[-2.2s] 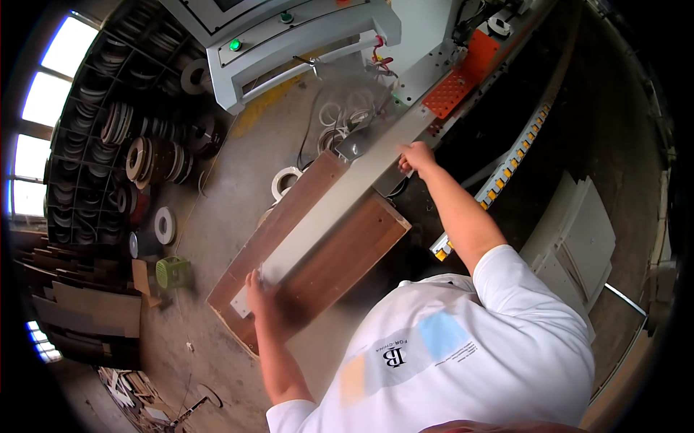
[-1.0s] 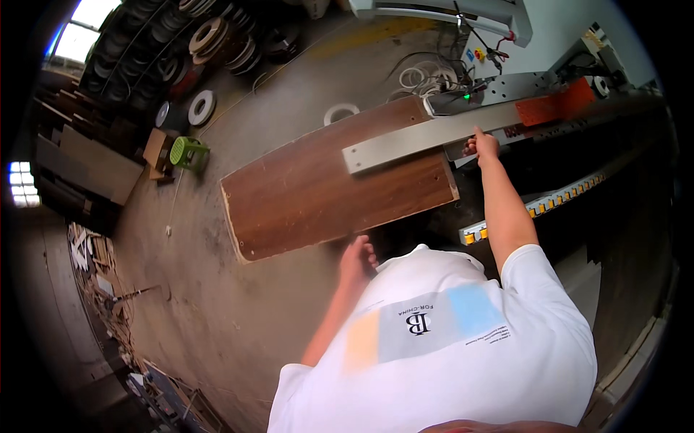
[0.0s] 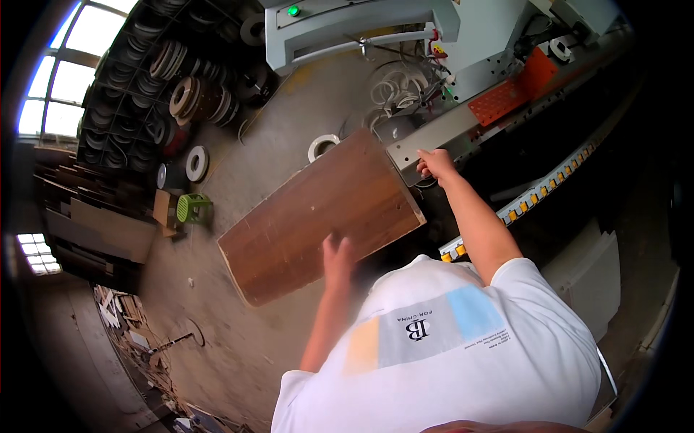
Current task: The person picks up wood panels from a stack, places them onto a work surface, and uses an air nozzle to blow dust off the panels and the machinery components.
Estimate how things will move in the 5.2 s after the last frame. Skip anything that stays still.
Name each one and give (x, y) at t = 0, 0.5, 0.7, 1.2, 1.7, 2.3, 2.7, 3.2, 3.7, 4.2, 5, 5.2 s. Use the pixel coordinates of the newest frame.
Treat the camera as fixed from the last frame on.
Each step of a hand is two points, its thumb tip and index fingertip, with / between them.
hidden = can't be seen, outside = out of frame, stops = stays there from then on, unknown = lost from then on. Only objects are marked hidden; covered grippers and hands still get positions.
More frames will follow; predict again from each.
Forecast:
black-handled scissors: (336, 238) (302, 82) (320, 8) outside outside outside outside outside outside hidden hidden hidden
large rectangular white panel: (524, 363) (524, 363) (524, 363) (524, 363) (524, 363) (524, 363) (524, 363) (524, 363) (524, 363) (528, 365) (540, 368) (539, 366)
left hand: (345, 239)/(341, 236) (303, 103)/(295, 84) (314, 26)/(309, 8) outside (423, 179)/(428, 175) (386, 238)/(387, 231) (394, 244)/(394, 237) (407, 265)/(406, 261) (416, 261)/(413, 259) (504, 259)/(501, 259) (516, 287)/(510, 285) (506, 261)/(505, 258)
right hand: (418, 150)/(420, 161) (466, 180)/(463, 184) (486, 253)/(484, 263) (434, 324)/(429, 328) (435, 322)/(422, 322) (403, 365)/(395, 362) (403, 363)/(399, 358) (423, 377)/(413, 369) (429, 368)/(429, 365) (496, 332)/(492, 344) (510, 333)/(503, 350) (508, 341)/(503, 357)

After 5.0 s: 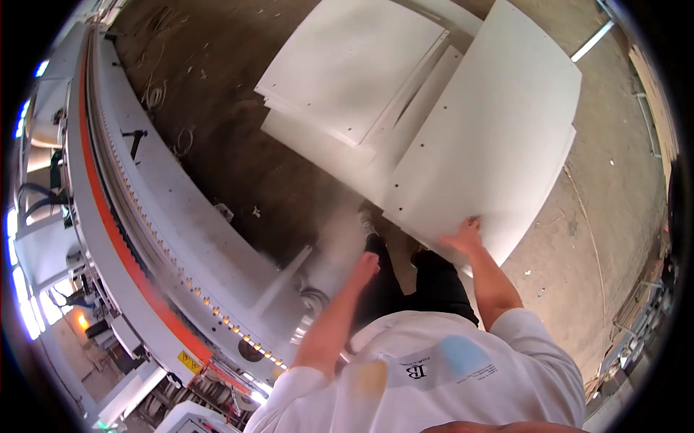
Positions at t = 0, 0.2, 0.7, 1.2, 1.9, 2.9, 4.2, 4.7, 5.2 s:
large rectangular white panel: (493, 135) (491, 135) (491, 129) (493, 128) (486, 98) (478, 77) (477, 94) stops
square white notched panel with label: (352, 63) (352, 63) (352, 63) (352, 63) (352, 63) (318, 108) (394, 143) (388, 178) (330, 313)
left hand: (376, 257)/(378, 259) (361, 236)/(360, 234) (331, 153)/(330, 156) (338, 156)/(339, 158) (347, 193)/(337, 189) (269, 158)/(268, 173) (349, 234)/(366, 231) (372, 249)/(372, 240) (396, 351)/(387, 340)
right hand: (439, 240)/(471, 217) (452, 236)/(480, 213) (474, 212)/(497, 187) (478, 213)/(500, 182) (447, 191)/(475, 160) (450, 191)/(475, 155) (465, 188)/(461, 191) (500, 182)/(491, 187) (431, 240)/(430, 240)

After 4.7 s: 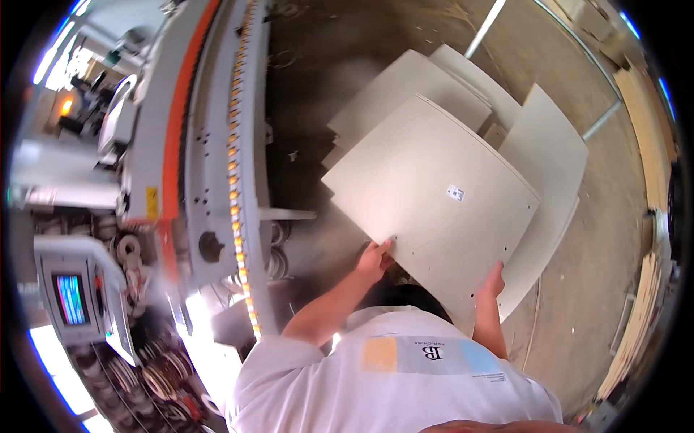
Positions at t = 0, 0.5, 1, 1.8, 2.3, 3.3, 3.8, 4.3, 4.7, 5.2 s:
square white notched panel with label: (436, 204) (330, 252) (267, 286) (247, 269) (245, 34) stops
square white notched panel with label: (396, 92) (396, 92) (396, 92) (396, 92) (396, 92) (396, 92) (407, 130) (417, 132) (444, 179) (438, 200)
left hand: (389, 241)/(389, 237) (343, 335)/(342, 321) (298, 348)/(306, 346) (276, 326)/(291, 319) (300, 302)/(307, 301) (332, 158)/(335, 164) (326, 128)/(324, 135) (328, 169)/(332, 173) (389, 239)/(398, 245) (397, 230)/(398, 227)
right hand: (501, 259)/(490, 261) (437, 262)/(431, 266) (346, 302)/(358, 296) (322, 282)/(336, 274) (386, 305)/(387, 306) (432, 321)/(431, 325) (411, 313)/(406, 318) (408, 254)/(403, 261) (439, 252)/(433, 253) (490, 274)/(481, 278)

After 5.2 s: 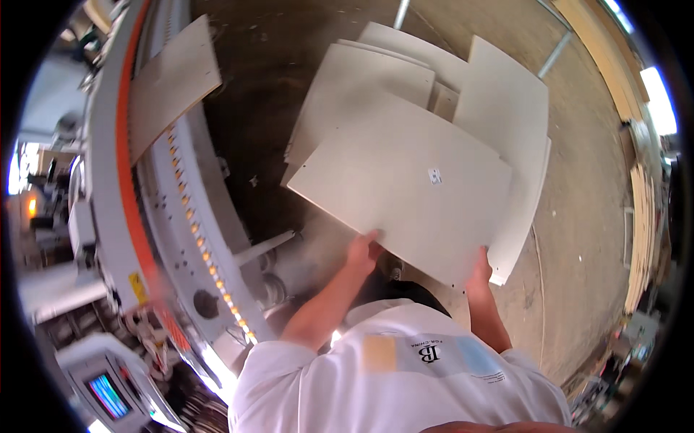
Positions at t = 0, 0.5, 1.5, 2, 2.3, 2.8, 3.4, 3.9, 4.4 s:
air nozzle with long metal wand: hidden hidden (159, 370) (168, 420) (208, 417) outside (240, 372) (299, 388) (370, 410)
square white notched panel with label: (407, 186) (328, 290) (301, 318) (298, 321) (291, 339) (290, 368) (298, 378) (301, 383) (303, 387)
left hand: (375, 231)/(374, 228) (364, 342)/(361, 333) (169, 350)/(167, 351) (171, 416)/(169, 412) (212, 416)/(203, 416) outside (262, 373)/(264, 374) (315, 409)/(314, 408) (369, 432)/(361, 428)
right hand: (482, 244)/(474, 249) (444, 257)/(440, 259) (403, 323)/(407, 317) (406, 328)/(412, 316) (397, 331)/(402, 322) (393, 342)/(395, 330) (397, 337)/(393, 336) stops

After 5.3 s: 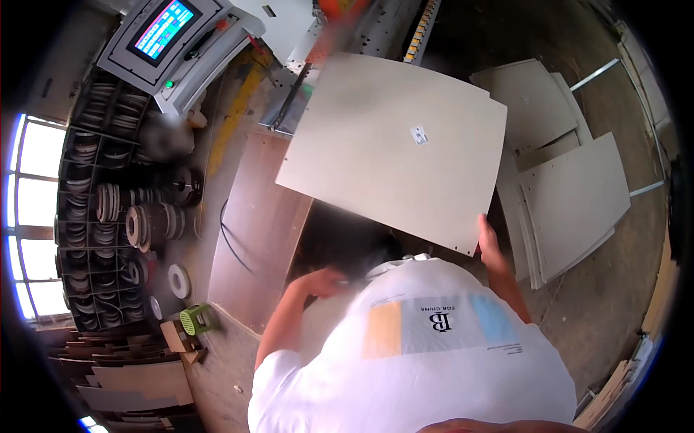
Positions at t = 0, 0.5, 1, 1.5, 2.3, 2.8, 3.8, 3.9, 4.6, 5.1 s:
air nozzle with long metal wand: (356, 283) (341, 177) (336, 184) (322, 213) (410, 222) (468, 195) (542, 141) (545, 143) (500, 155) (439, 138)
square white notched panel with label: (399, 146) (386, 130) (373, 108) (387, 90) outside stops
left hand: (347, 292)/(344, 288) (337, 217)/(331, 220) (334, 224)/(329, 229) (311, 256)/(303, 252) (369, 243)/(364, 230) (447, 217)/(429, 220) (535, 149)/(525, 152) (540, 147)/(531, 154) (491, 156)/(480, 162) (428, 162)/(425, 165)
right hand: (483, 214)/(474, 216) (454, 214)/(446, 215) (446, 186)/(445, 189) (462, 139)/(456, 145) (511, 192)/(501, 190) (489, 262)/(485, 262) (480, 289)/(477, 289) (476, 292)/(474, 292) (471, 296)/(466, 297) (501, 271)/(497, 272)

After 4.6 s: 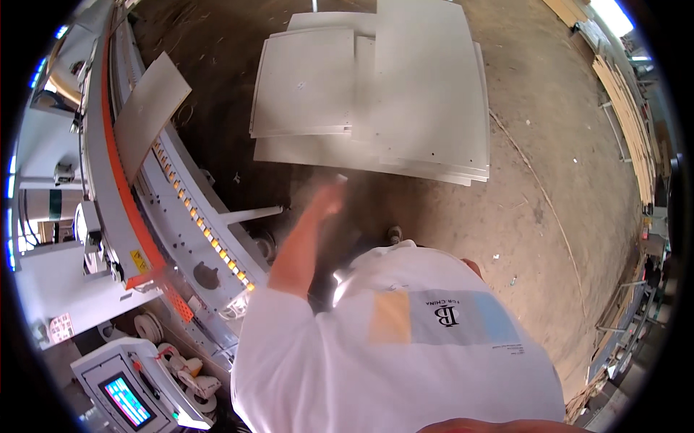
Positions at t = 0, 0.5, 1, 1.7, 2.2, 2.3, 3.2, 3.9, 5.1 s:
air nozzle with long metal wand: (345, 168) (299, 227) (310, 310) (178, 382) (173, 331) (173, 331) hidden hidden hidden
square white grooved panel with label: (304, 82) (304, 82) (304, 82) (304, 82) (304, 82) (304, 82) (304, 82) (305, 90) (287, 88)
left hand: (340, 183)/(341, 197) (316, 251)/(318, 252) (303, 347)/(295, 344) (178, 358)/(177, 358) (182, 340)/(185, 339) (194, 327)/(194, 328) (280, 177)/(283, 178) (262, 127)/(263, 132) (237, 143)/(240, 148)
right hand: (456, 262)/(454, 263) (452, 222)/(451, 226) (376, 198)/(379, 205) (368, 237)/(374, 237) (388, 233)/(393, 234) (392, 228)/(396, 227) (398, 202)/(402, 211) (374, 203)/(379, 211) (340, 180)/(342, 189)

